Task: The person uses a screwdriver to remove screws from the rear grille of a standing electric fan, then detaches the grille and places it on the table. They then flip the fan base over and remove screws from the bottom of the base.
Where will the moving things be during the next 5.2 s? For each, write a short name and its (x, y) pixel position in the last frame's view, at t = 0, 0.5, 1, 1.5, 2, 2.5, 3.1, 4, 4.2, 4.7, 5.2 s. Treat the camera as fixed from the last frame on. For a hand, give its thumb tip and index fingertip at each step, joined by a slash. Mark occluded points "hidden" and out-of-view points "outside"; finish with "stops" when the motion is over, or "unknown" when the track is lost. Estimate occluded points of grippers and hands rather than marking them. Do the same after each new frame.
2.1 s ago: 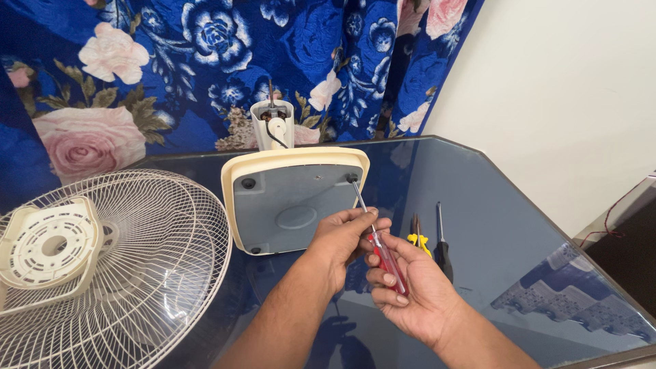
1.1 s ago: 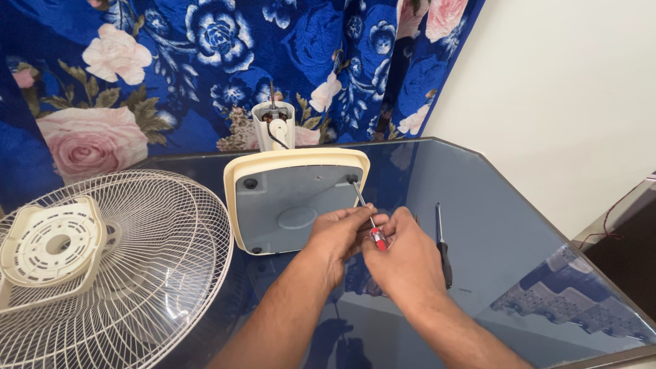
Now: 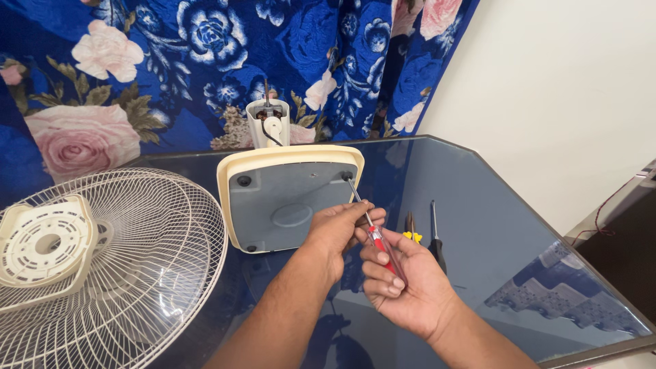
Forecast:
right hand: (385, 233)/(362, 235) (382, 227)/(372, 243) (364, 223)/(366, 243) (363, 232)/(384, 230) (384, 219)/(367, 237) (386, 234)/(366, 239) (385, 223)/(370, 237) (361, 238)/(384, 233) (357, 229)/(380, 233) (386, 236)/(364, 249) (381, 234)/(366, 247)

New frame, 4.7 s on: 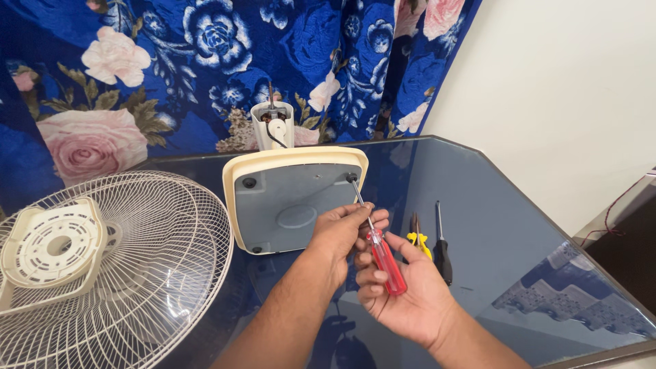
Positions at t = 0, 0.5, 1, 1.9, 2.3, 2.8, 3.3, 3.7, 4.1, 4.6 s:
left hand: (368, 205)/(372, 210) (370, 206)/(372, 210) (366, 205)/(369, 209) (371, 209)/(372, 214) (371, 208)/(375, 214) (372, 209)/(377, 214) (368, 206)/(374, 211) (369, 208)/(374, 213) (357, 195)/(361, 200) (345, 176)/(352, 182)
right hand: (390, 236)/(368, 249) (386, 234)/(370, 247) (370, 231)/(371, 249) (368, 225)/(377, 236) (389, 228)/(366, 249) (388, 237)/(368, 242) (377, 232)/(370, 238) (370, 237)/(379, 243) (371, 238)/(379, 245) (372, 244)/(379, 249)

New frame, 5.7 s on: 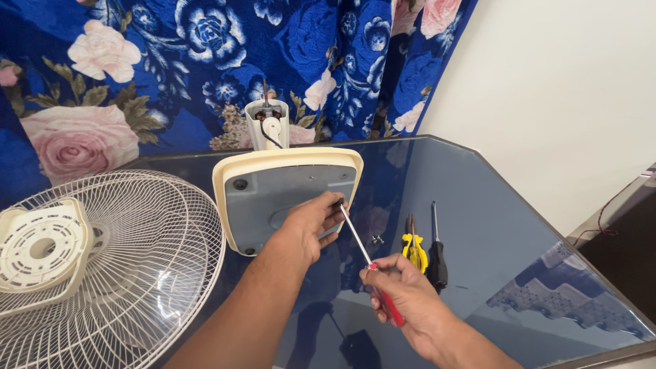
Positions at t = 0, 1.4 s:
red-handled screwdriver: (372, 266) (394, 296)
black rubber foot with screw: (338, 203) (339, 253)
left hand: (338, 196)/(341, 199) (331, 252)/(334, 254)
right hand: (363, 273)/(374, 268) (391, 306)/(399, 306)

